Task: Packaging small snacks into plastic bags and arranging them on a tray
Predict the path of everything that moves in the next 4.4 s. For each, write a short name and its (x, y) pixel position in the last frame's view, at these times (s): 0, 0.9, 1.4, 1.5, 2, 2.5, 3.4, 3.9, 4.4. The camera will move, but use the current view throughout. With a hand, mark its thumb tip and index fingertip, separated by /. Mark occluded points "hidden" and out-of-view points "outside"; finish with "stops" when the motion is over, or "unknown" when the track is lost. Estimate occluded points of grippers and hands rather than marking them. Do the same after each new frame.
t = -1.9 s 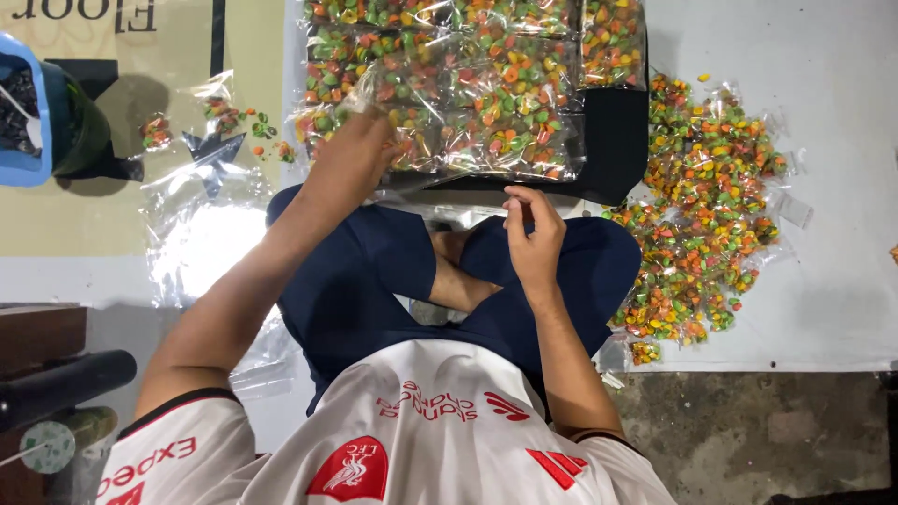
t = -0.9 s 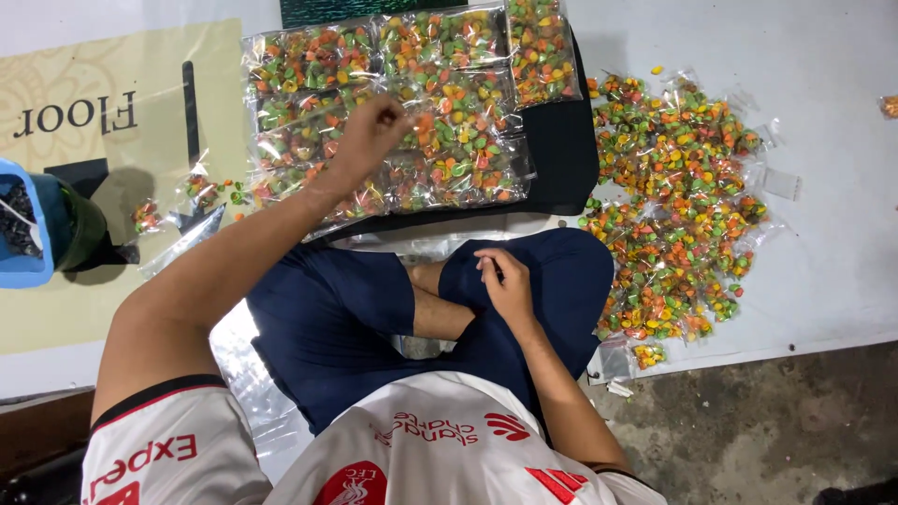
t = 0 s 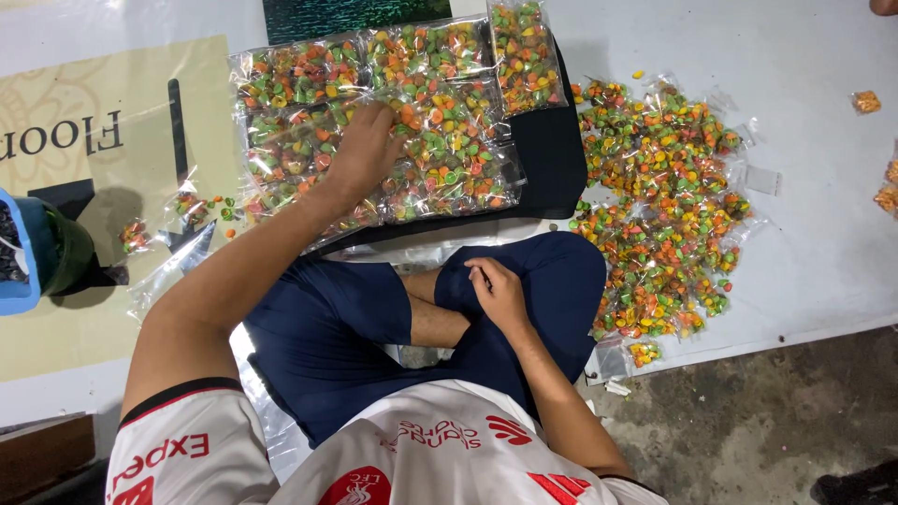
large clear bag of colorful snack packets: (432, 177) (418, 176) (415, 179) (416, 177) (415, 182) (416, 187) (435, 189) stops
small packet of colorful snacks: hidden hidden hidden hidden (629, 206) (606, 175) (263, 235) (310, 169) (368, 135)
left hand: (404, 139)/(398, 121) (357, 177)/(381, 153) (323, 213)/(341, 201) (325, 213)/(343, 199) (320, 211)/(339, 199) (261, 234)/(265, 219) (266, 249)/(260, 251) (318, 180)/(309, 177) (368, 138)/(367, 122)
right hand: (476, 267)/(466, 263) (629, 224)/(629, 217) (611, 221)/(605, 202) (617, 219)/(611, 202) (623, 203)/(626, 196) (611, 173)/(619, 171) (380, 259)/(378, 250) (462, 246)/(456, 247) (485, 245)/(478, 244)

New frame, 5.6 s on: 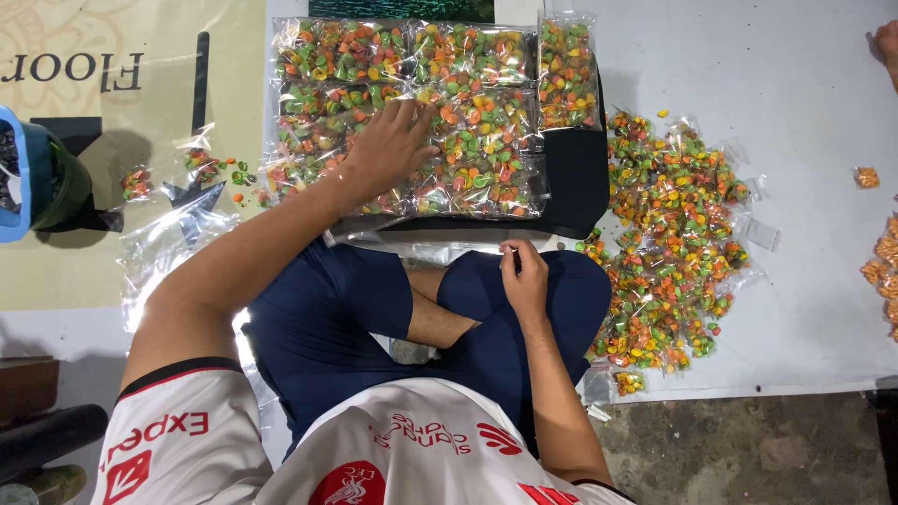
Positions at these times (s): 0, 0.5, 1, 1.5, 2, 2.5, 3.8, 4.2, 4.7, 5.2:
large clear bag of colorful snack packets: (463, 180) (466, 181) (470, 184) (473, 182) (457, 184) (451, 185) (450, 177) (446, 173) (466, 169) (458, 178)
left hand: (439, 151)/(434, 108) (445, 162)/(434, 109) (442, 171)/(444, 127) (450, 165)/(446, 128) (405, 185)/(403, 159) (352, 247)/(357, 237) (360, 171)/(365, 172) (344, 185)/(345, 175) (385, 203)/(392, 169) (373, 207)/(380, 201)
right hand: (510, 247)/(503, 247) (502, 250)/(497, 250) (503, 251)/(498, 249) (501, 251)/(496, 249) (480, 249)/(479, 242) (413, 209)/(419, 199) (452, 243)/(450, 238) (473, 235)/(472, 232) (503, 220)/(496, 216) (517, 222)/(509, 219)

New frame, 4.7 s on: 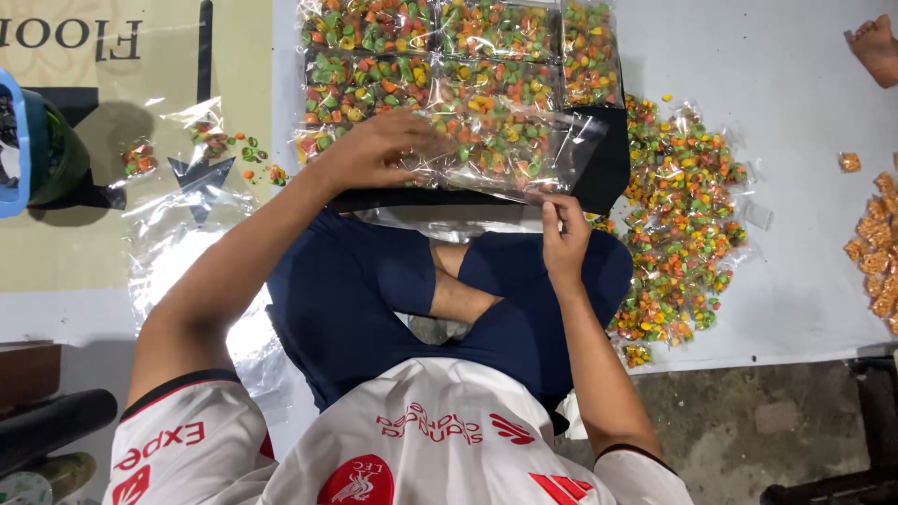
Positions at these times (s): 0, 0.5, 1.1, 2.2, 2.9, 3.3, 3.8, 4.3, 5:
large clear bag of colorful snack packets: (502, 151) (498, 161) (501, 164) (506, 164) (499, 165) (489, 165) (486, 173) (481, 171) (479, 170)
left hand: (432, 183)/(439, 149) (428, 186)/(435, 180) (438, 196)/(439, 181) (426, 181)/(433, 170) (428, 163)/(437, 148) (418, 163)/(394, 113) (409, 167)/(406, 144) (410, 157)/(404, 155) (420, 150)/(429, 134)
right hand: (546, 201)/(539, 198) (562, 203)/(553, 200) (571, 194)/(564, 191) (577, 179)/(561, 183) (584, 163)/(570, 165) (578, 161)/(572, 146) (567, 178)/(560, 169) (542, 187)/(538, 188) (548, 157)/(546, 134)

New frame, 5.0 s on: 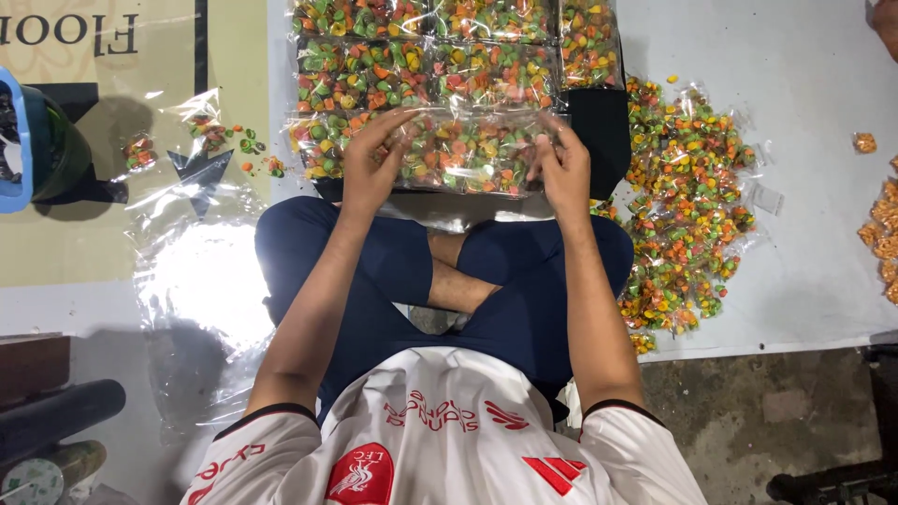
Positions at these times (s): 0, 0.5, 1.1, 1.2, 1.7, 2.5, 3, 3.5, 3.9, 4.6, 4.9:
large clear bag of colorful snack packets: (470, 151) (466, 153) (469, 148) (468, 149) (478, 157) (470, 225) (472, 197) (474, 172) (475, 178) (494, 136) (472, 116)
left hand: (408, 132)/(417, 114) (406, 136)/(405, 116) (402, 121)/(389, 80) (406, 123)/(376, 71) (414, 119)/(381, 90) (417, 200)/(418, 180) (415, 153)/(418, 160) (405, 135)/(405, 126) (422, 135)/(418, 130) (441, 180)/(409, 90) (421, 135)/(398, 76)
right hand: (541, 137)/(539, 113) (524, 145)/(533, 145) (532, 130)/(532, 132) (538, 128)/(537, 128) (555, 135)/(554, 132) (549, 185)/(540, 194) (563, 156)/(559, 146) (572, 160)/(555, 148) (587, 190)/(539, 138) (550, 151)/(571, 133) (533, 124)/(555, 104)

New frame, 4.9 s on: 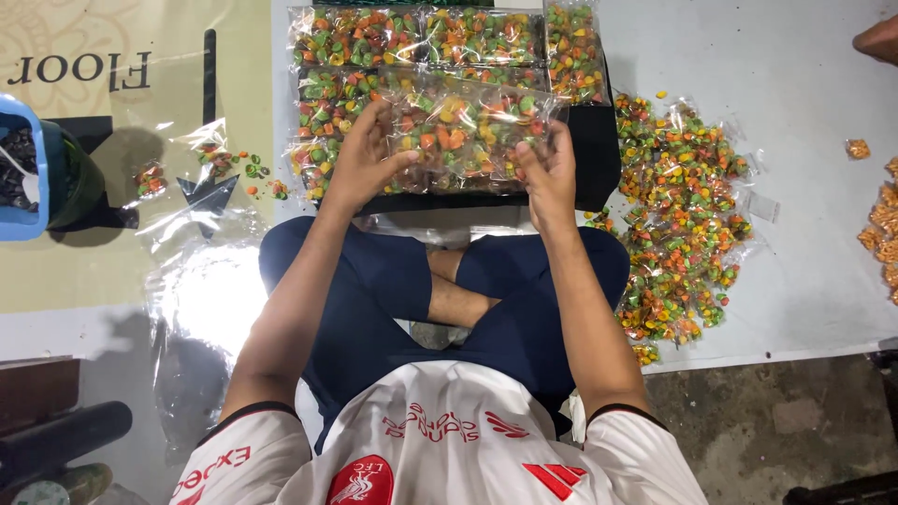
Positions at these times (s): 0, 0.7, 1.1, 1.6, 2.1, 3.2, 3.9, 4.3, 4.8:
large clear bag of colorful snack packets: (463, 136) (467, 131) (462, 123) (460, 131) (463, 139) (473, 155) stops
left hand: (415, 155)/(393, 102) (410, 141)/(383, 89) (408, 132)/(374, 82) (412, 137)/(404, 108) (428, 133)/(388, 110) (466, 150)/(463, 118) stops
right hand: (522, 142)/(542, 123) (522, 136)/(534, 117) (523, 148)/(528, 128) (501, 144)/(513, 129) (486, 139)/(490, 139) (474, 129)/(480, 105) (468, 140)/(473, 112) stops

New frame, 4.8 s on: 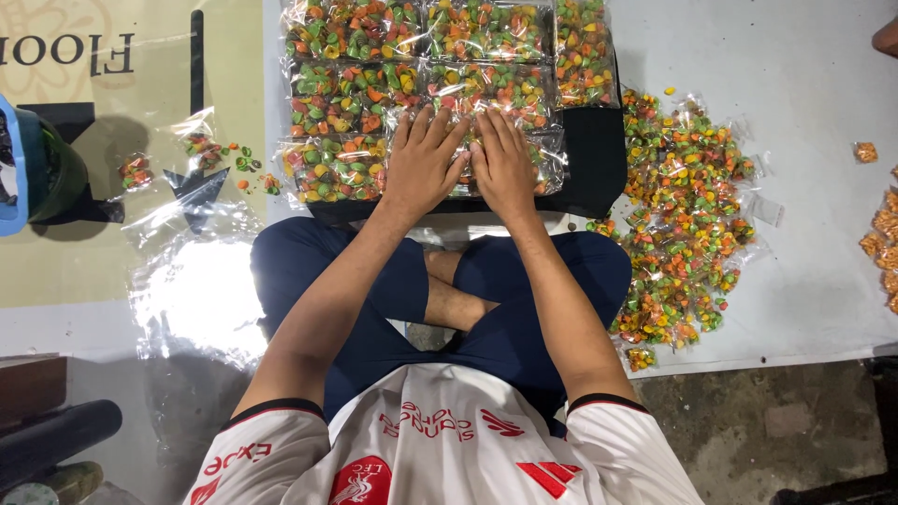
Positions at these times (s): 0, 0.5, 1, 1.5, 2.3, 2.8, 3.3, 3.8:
left hand: (470, 152)/(469, 119) (469, 155)/(469, 122) (470, 152)/(469, 119) (469, 153)/(469, 119) (460, 144)/(457, 115) (461, 158)/(452, 106) (460, 166)/(441, 128) (469, 172)/(441, 134)
right hand: (471, 145)/(476, 114) (493, 143)/(487, 113) (530, 151)/(537, 124) (530, 155)/(538, 123) (474, 161)/(480, 122) (484, 149)/(500, 101) (501, 146)/(530, 84) (495, 164)/(501, 137)

